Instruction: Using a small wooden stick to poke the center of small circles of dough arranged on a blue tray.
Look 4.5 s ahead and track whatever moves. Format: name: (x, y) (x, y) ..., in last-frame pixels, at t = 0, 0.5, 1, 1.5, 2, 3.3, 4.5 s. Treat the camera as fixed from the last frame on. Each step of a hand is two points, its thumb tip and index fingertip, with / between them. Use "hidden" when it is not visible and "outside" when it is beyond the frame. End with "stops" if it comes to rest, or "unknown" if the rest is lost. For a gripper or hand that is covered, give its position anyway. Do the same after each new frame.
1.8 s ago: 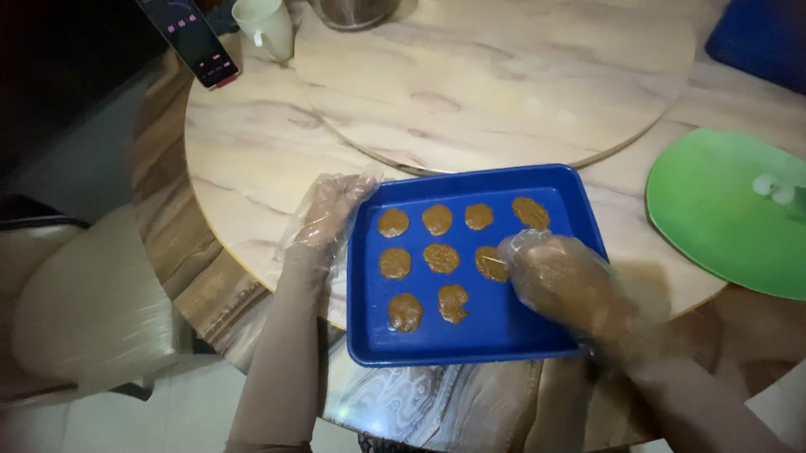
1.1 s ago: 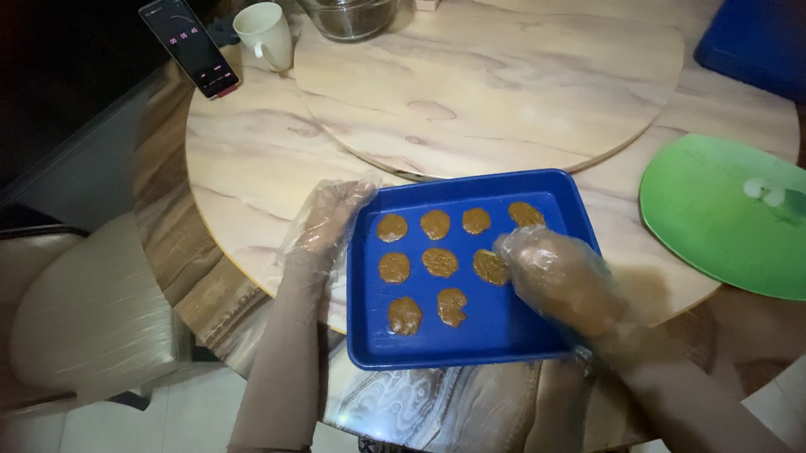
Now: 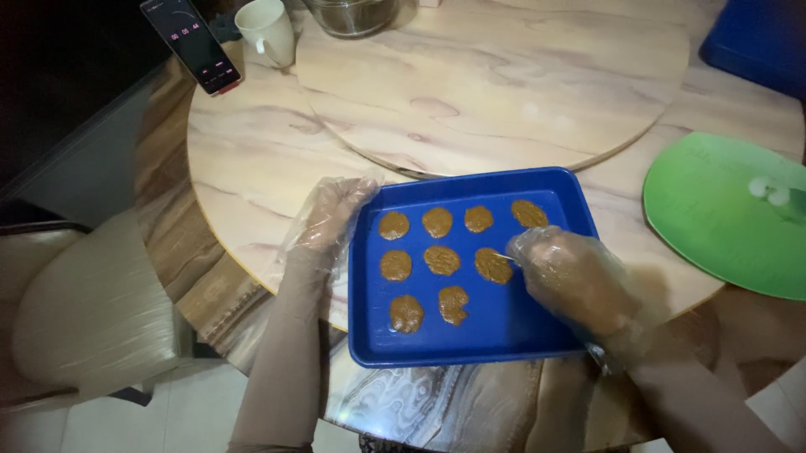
small wooden stick: (502, 255) (507, 252) (509, 263) (513, 264) (516, 267) (496, 251) hidden
right hand: (514, 249)/(526, 249) (522, 250)/(530, 256) (522, 258)/(537, 272) (528, 261)/(533, 273) (526, 267)/(538, 278) (502, 232)/(519, 233) (489, 267)/(504, 281)

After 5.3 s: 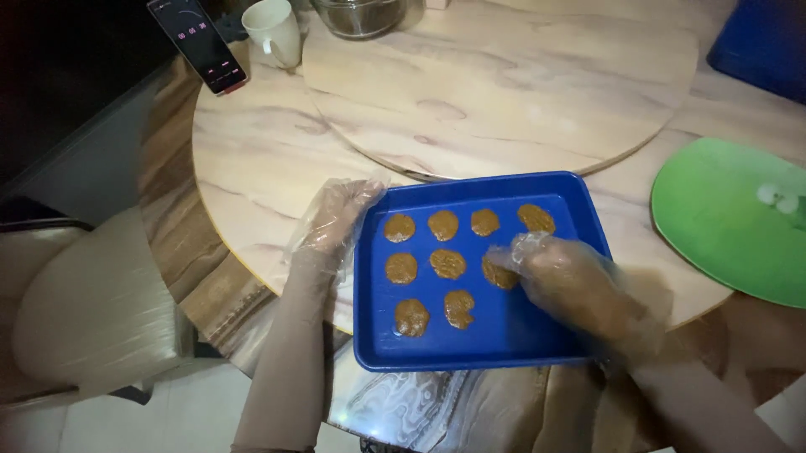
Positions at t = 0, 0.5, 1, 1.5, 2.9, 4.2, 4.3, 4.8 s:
right hand: (510, 255)/(524, 269) (517, 257)/(526, 274) (522, 259)/(534, 272) (511, 252)/(521, 258) (498, 252)/(512, 256) (517, 262)/(524, 289) (519, 269)/(527, 292) (523, 256)/(510, 276)

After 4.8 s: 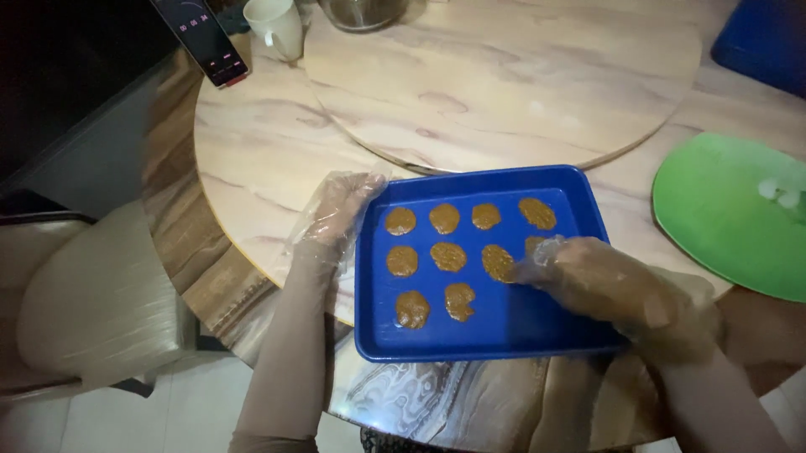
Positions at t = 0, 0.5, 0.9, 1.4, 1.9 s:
right hand: (520, 253)/(508, 273) (521, 256)/(522, 257) (516, 255)/(518, 260) (519, 259)/(521, 268) (528, 257)/(529, 271)

